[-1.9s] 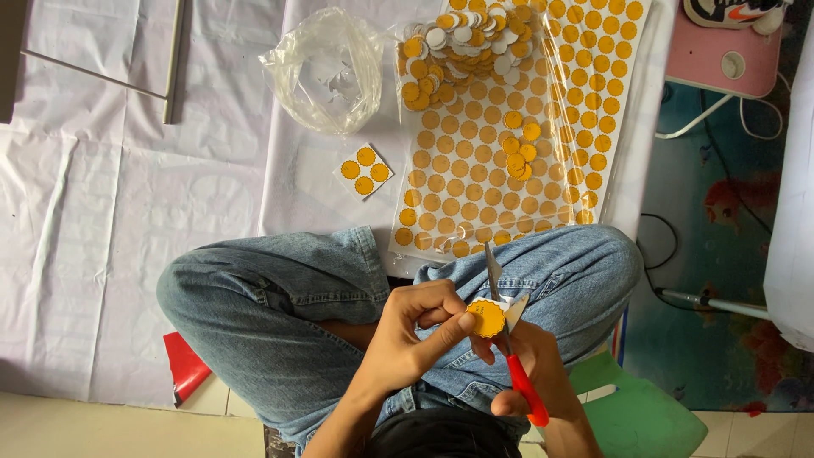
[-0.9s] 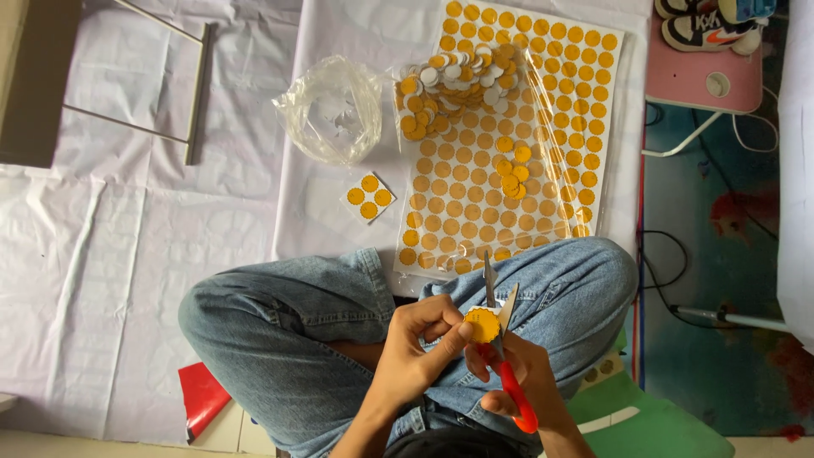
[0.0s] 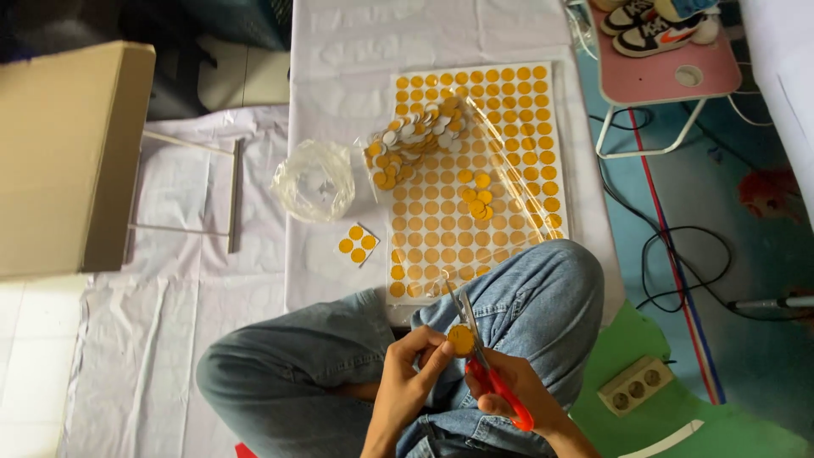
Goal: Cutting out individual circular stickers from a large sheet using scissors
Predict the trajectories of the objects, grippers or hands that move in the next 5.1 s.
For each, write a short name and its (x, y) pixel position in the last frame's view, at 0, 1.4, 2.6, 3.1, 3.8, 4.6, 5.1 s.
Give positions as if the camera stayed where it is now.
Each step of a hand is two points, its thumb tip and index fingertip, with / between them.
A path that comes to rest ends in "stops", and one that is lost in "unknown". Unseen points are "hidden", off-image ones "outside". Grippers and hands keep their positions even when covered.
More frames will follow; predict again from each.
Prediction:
red-handled scissors: (482, 359) (422, 315) (417, 331) (417, 340) (413, 341) (410, 338) (416, 344)
round yellow sticker: (460, 340) (399, 290) (390, 301) (386, 309) (377, 311) stops
left hand: (451, 341)/(448, 357) (403, 293)/(399, 314) (385, 303)/(373, 334) (384, 310)/(381, 341) (372, 310)/(377, 341) (372, 311)/(348, 342) (375, 315)/(353, 343)
right hand: (482, 407)/(469, 382) (411, 342)/(402, 312) (401, 372)/(395, 319) (396, 381)/(400, 338) (403, 385)/(394, 337) (399, 381)/(392, 344) (404, 386)/(398, 346)

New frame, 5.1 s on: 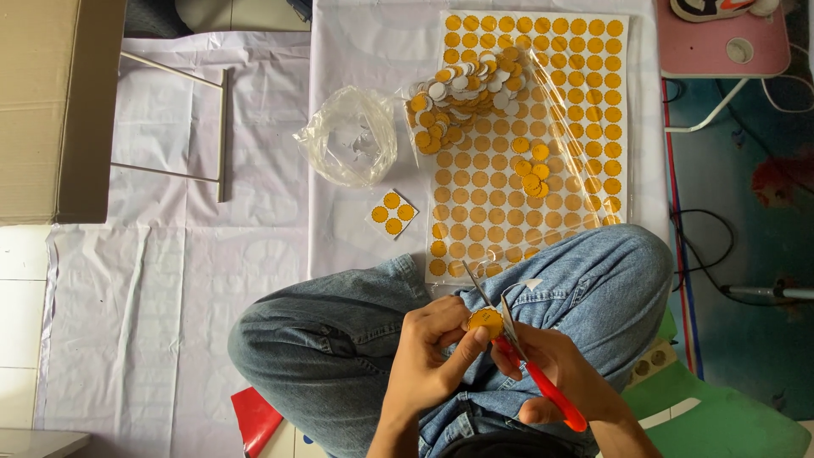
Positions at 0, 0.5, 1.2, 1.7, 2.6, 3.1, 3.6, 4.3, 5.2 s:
left hand: (485, 325)/(448, 352) (487, 324)/(468, 351) (488, 319)/(465, 348) (490, 322)/(488, 358) (490, 324)/(493, 357) (494, 327)/(497, 360) (500, 328)/(506, 359) (499, 328)/(499, 360) (487, 320)/(454, 350)
right hand: (529, 418)/(485, 350) (530, 418)/(485, 350) (524, 410)/(484, 349) (531, 417)/(483, 346) (531, 416)/(484, 349) (529, 418)/(493, 360) (529, 416)/(503, 360) (525, 412)/(504, 363) (522, 414)/(496, 368)

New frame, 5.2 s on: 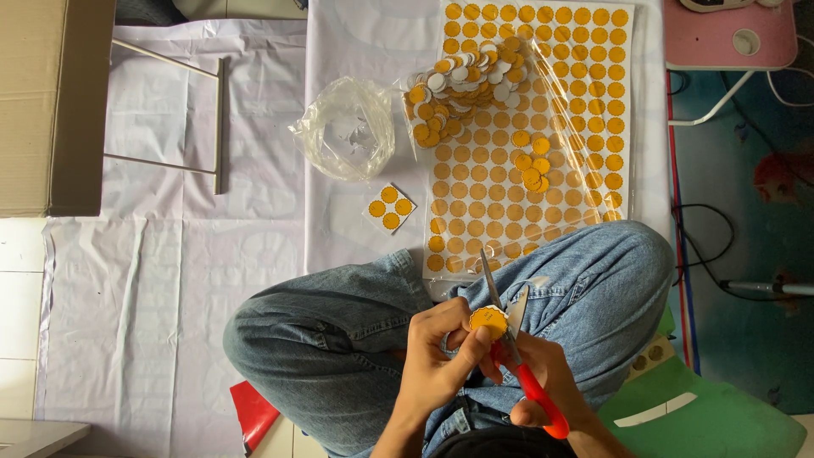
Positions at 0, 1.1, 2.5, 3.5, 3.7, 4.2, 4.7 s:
right hand: (521, 418)/(494, 369) (523, 413)/(500, 365) (527, 418)/(487, 368) (525, 417)/(473, 345) (523, 417)/(475, 348) (521, 411)/(484, 359) (526, 416)/(483, 356)

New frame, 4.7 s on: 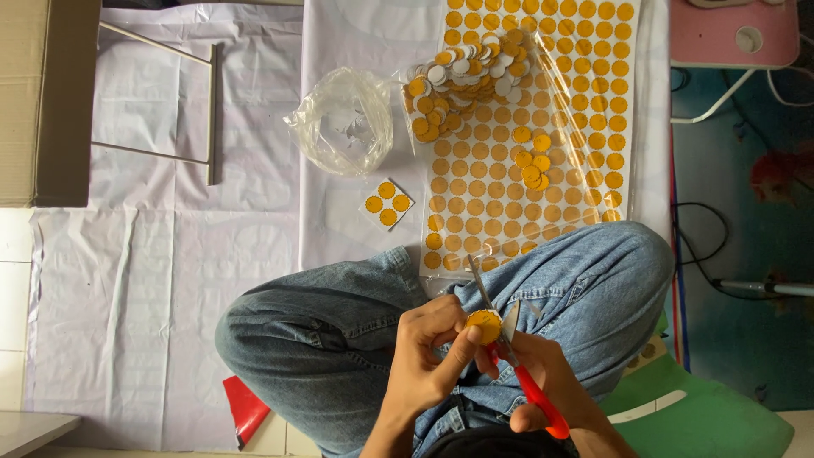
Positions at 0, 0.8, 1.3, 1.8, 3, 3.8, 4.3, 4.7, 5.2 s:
red-handled scissors: (513, 360) (516, 364) (520, 367) (521, 366) (527, 358) (513, 353) (499, 378) (481, 356) (468, 338)
round yellow sticker: (482, 327) (486, 332) (491, 336) (495, 336) (502, 327) (483, 323) (459, 341) (448, 327) (439, 309)
left hand: (477, 324)/(457, 354) (480, 329)/(460, 357) (487, 332)/(471, 368) (488, 333)/(475, 366) (501, 329)/(496, 360) (467, 324)/(461, 344) (465, 347)/(456, 358) (446, 331)/(464, 349) (447, 312)/(440, 338)
right hand: (523, 424)/(479, 359) (527, 430)/(485, 368) (527, 434)/(501, 383) (528, 430)/(499, 380) (528, 415)/(499, 370) (514, 412)/(485, 367) (492, 438)/(458, 344) (472, 412)/(446, 347) (464, 393)/(433, 321)

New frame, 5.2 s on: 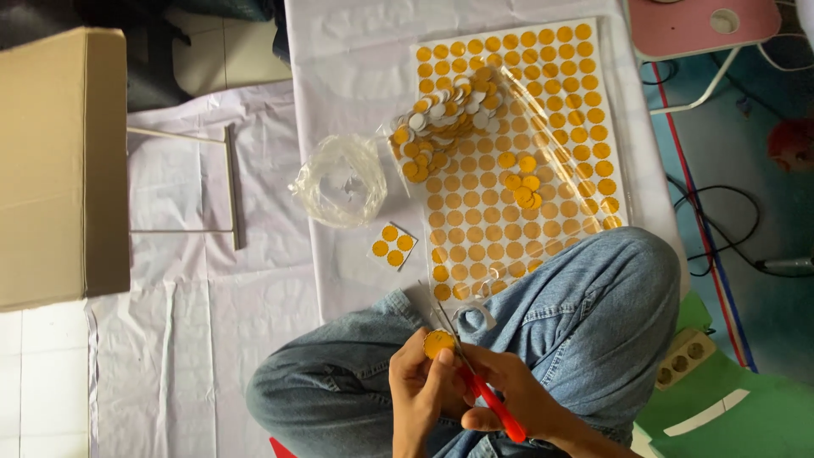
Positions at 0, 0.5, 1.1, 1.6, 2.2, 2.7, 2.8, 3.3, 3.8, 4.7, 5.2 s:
red-handled scissors: (472, 369) (469, 396) (485, 403) (497, 408) (501, 395) (498, 387) (494, 383) (485, 375) (489, 379) (498, 389) (500, 388)
round yellow sticker: (440, 345) (438, 370) (447, 377) (461, 380) (469, 369) (465, 361) (459, 353) (452, 345) (457, 350) (457, 361) (458, 360)
left hand: (446, 347)/(446, 373) (443, 374)/(452, 404) (455, 385)/(465, 411) (469, 383)/(478, 406) (478, 378)/(491, 393) (473, 360)/(471, 384) (465, 349)/(471, 378) (457, 344)/(460, 373) (460, 347)/(454, 380) (464, 358)/(452, 386) (466, 358)/(457, 383)
right hand: (470, 425)/(440, 357) outside/(442, 397) outside/(459, 396) outside/(471, 411) outside/(473, 394) (499, 456)/(474, 386) (495, 448)/(466, 376) (485, 433)/(453, 367) (491, 437)/(456, 358) (512, 451)/(466, 381) (513, 447)/(463, 372)

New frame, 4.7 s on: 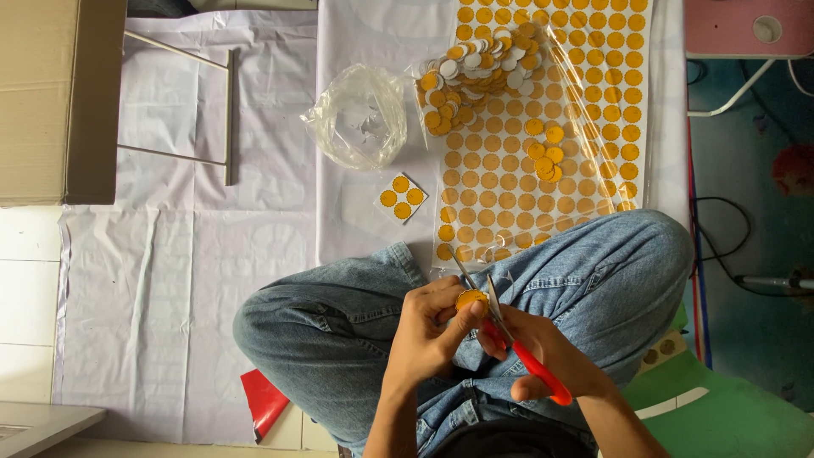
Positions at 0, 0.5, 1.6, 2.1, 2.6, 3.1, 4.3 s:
red-handled scissors: (509, 337) (509, 338) (513, 345) (514, 353) (515, 352) (515, 350) (513, 345)
left hand: (481, 301)/(462, 329) (484, 301)/(467, 327) (490, 309)/(485, 338) (493, 316)/(491, 347) (492, 316)/(489, 346) (493, 315)/(497, 352) (492, 310)/(497, 341)
right hand: (520, 394)/(472, 328) (521, 391)/(469, 320) (519, 400)/(486, 349) (523, 411)/(481, 352) (521, 410)/(486, 357) (524, 413)/(485, 348) (516, 400)/(491, 346)

